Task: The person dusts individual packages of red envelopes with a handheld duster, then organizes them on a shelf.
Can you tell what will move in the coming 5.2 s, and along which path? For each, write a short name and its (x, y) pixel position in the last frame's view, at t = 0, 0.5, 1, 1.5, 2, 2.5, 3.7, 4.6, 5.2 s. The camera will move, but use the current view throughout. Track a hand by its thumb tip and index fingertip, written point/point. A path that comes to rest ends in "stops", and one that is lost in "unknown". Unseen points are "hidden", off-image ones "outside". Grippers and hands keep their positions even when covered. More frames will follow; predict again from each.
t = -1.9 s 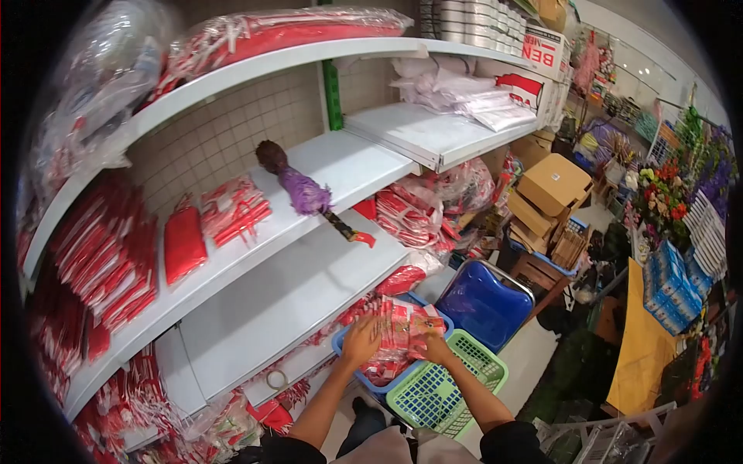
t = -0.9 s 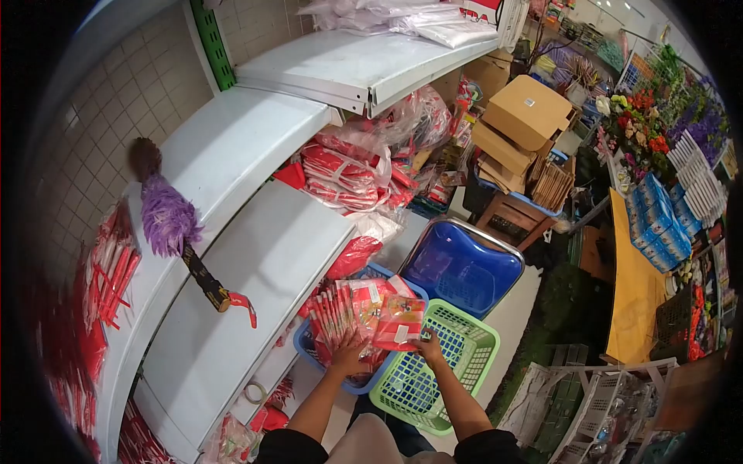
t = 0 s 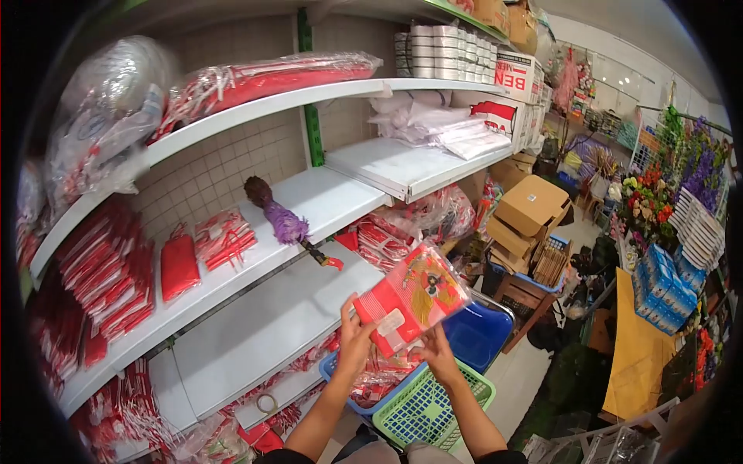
purple and brown feather duster: (287, 224) (287, 224) (287, 224) (280, 208) (221, 314) (222, 282) (202, 289) (208, 318) (283, 273)
red packet with gold emblem and cream label: (412, 298) (334, 332) (210, 290) (197, 278) (203, 275) (197, 280) (190, 279) (191, 280) (204, 302)
left hand: (377, 322)/(357, 295) (270, 311)/(288, 300) (171, 280)/(191, 269) (158, 259)/(183, 253) (157, 268)/(179, 260) (159, 262)/(186, 257) (152, 265)/(168, 256) (146, 276)/(164, 267) (159, 296)/(182, 277)
right hand: (424, 347)/(431, 312) (374, 333)/(371, 320) (271, 296)/(276, 281) (294, 256)/(304, 240) (268, 369)/(273, 365) (261, 348)/(267, 348) (254, 350)/(256, 345) (277, 365)/(282, 362) (307, 354)/(311, 352)

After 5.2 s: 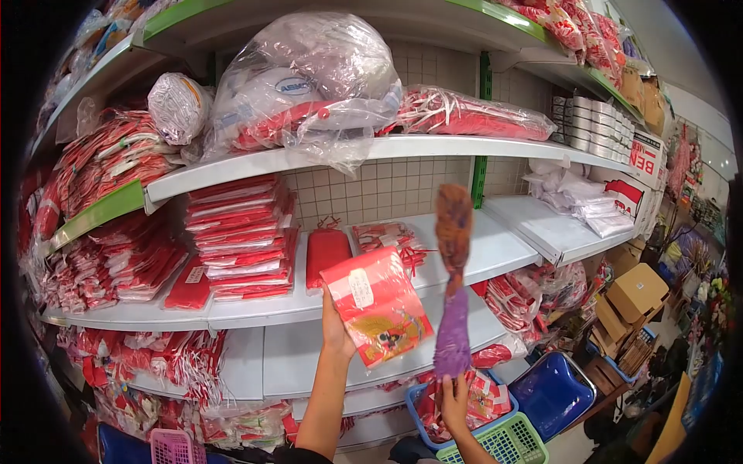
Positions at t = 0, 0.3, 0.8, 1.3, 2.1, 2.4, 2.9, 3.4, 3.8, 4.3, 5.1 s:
purple and brown feather duster: (455, 302) (460, 293) (464, 294) (422, 344) (400, 343) (401, 322) (466, 254) (455, 253) stops
red packet with gold emblem and cream label: (375, 306) (419, 367) (447, 364) (395, 350) (364, 315) (373, 334) (380, 341) (364, 346) (408, 296) (381, 321) (386, 240)
left hand: (324, 284)/(357, 274) (385, 333)/(407, 335) (434, 361)/(443, 356) (357, 336)/(381, 322) (322, 306)/(350, 291) (333, 326)/(355, 305) (339, 325)/(365, 315) (318, 324)/(344, 315) (356, 329)/(365, 321) (324, 308)/(335, 303) (370, 274)/(365, 255)
right hand: (442, 380)/(444, 379) (453, 378)/(458, 360) (448, 385)/(461, 367) (451, 416)/(458, 413) (446, 411)/(453, 408) (447, 395)/(452, 387) (475, 277)/(470, 265) (404, 354)/(425, 333) (430, 306)/(427, 304) (455, 308)/(429, 300) (388, 241)/(408, 220)

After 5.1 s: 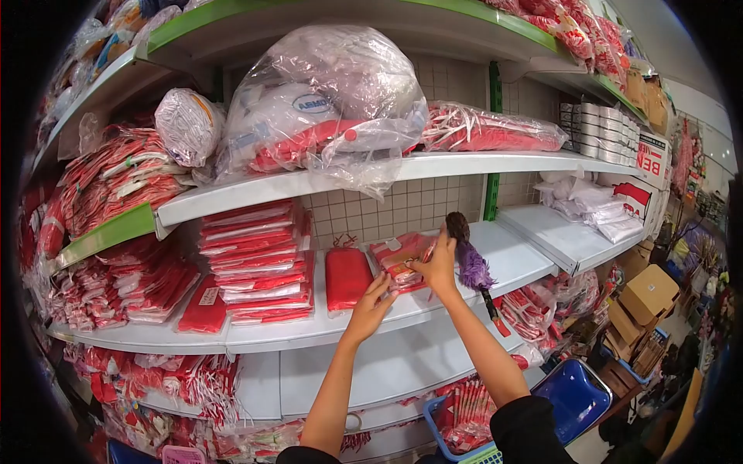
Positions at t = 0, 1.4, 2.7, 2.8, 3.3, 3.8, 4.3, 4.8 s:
purple and brown feather duster: (474, 267) (474, 267) (474, 267) (474, 267) (474, 267) (473, 268) (489, 299) (424, 349)
red packet with gold emblem and barcode label: hidden hidden (492, 410) (497, 400) (480, 366) (441, 371) (417, 355) (419, 357)
left hand: (394, 295)/(387, 275) (468, 405)/(474, 384) (478, 406)/(479, 407) (480, 395)/(483, 396) (467, 368)/(484, 369) (415, 359)/(441, 363) (389, 351)/(414, 343) (391, 351)/(417, 342)
right hand: (410, 260)/(430, 238) (477, 416)/(484, 403) (510, 406)/(507, 407) (519, 396)/(513, 397) (501, 365)/(494, 357) (481, 285)/(483, 303) (491, 380)/(489, 377) (465, 424)/(467, 425)

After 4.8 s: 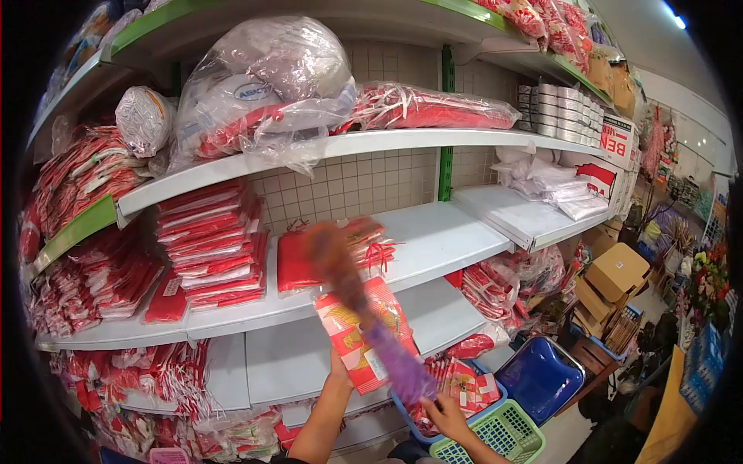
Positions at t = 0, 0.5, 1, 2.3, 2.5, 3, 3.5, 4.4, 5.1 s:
purple and brown feather duster: (374, 327) (353, 339) (402, 328) (363, 365) (382, 348) (448, 277) (452, 263) (403, 321) (414, 308)
red packet with gold emblem and barcode label: (367, 334) (361, 325) (342, 313) (349, 308) (337, 316) (388, 342) (435, 336) (374, 324) (375, 319)
left hand: (338, 328)/(363, 319) (319, 328)/(344, 317) (311, 315)/(333, 296) (299, 327)/(320, 311) (300, 316)/(322, 300) (353, 332)/(381, 330) (378, 334)/(386, 331) (340, 326)/(376, 313) unknown
right hand: (421, 402)/(425, 404) (418, 403)/(426, 409) (432, 403)/(436, 398) (427, 416)/(433, 415) (432, 412)/(438, 412) (439, 374)/(441, 363) (447, 366)/(456, 350) (438, 402)/(441, 402) (429, 400)/(431, 405)

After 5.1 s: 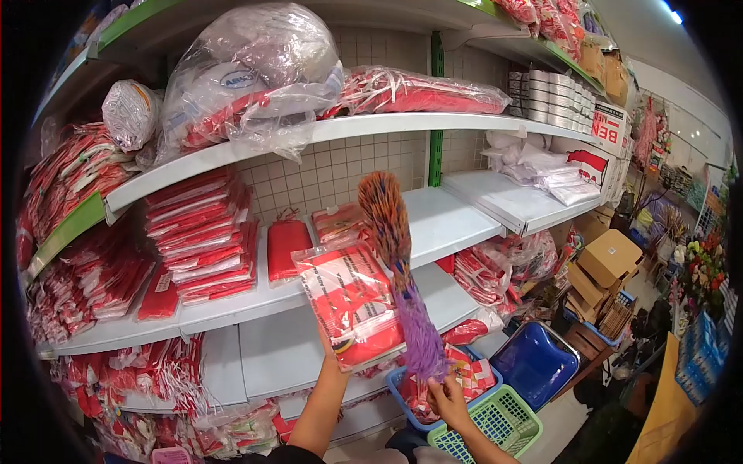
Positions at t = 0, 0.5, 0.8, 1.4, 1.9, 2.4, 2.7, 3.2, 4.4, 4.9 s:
purple and brown feather duster: (406, 293) (342, 326) (351, 307) (421, 240) (420, 229) stops
red packet with gold emblem and barcode label: (367, 306) (368, 301) (380, 310) (360, 304) (357, 308) (359, 270) (369, 236) (345, 224) stops
right hand: (425, 387)/(427, 393) (411, 396)/(414, 396) (415, 384)/(415, 388) (444, 317)/(446, 314) (433, 259)/(444, 242) (370, 334)/(373, 294) (409, 266)/(409, 240) (359, 206)/(366, 190) (358, 241)/(367, 212) (404, 325)/(405, 307)

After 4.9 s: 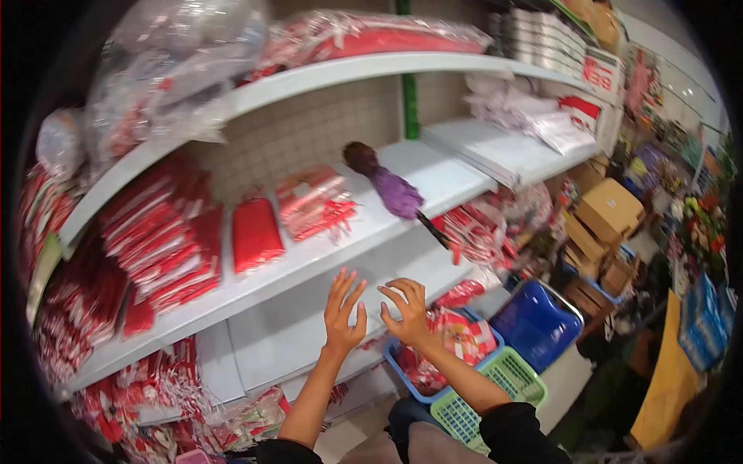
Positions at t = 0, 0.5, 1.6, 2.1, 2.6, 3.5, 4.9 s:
purple and brown feather duster: (398, 195) (398, 195) (398, 195) (398, 195) (398, 195) (350, 292) (368, 305)
red packet with gold emblem and white label: hidden (456, 342) (464, 332) (447, 317) (401, 310) hidden hidden
left hand: (359, 302)/(365, 282) (439, 367)/(444, 347) (434, 372)/(434, 361) (442, 314)/(455, 309) (374, 302)/(406, 299) unknown
right hand: (385, 306)/(384, 287) (453, 367)/(461, 353) (466, 346)/(467, 344) (481, 303)/(465, 303) (467, 279)/(464, 277) (417, 360)/(421, 348) (412, 390)/(417, 373)

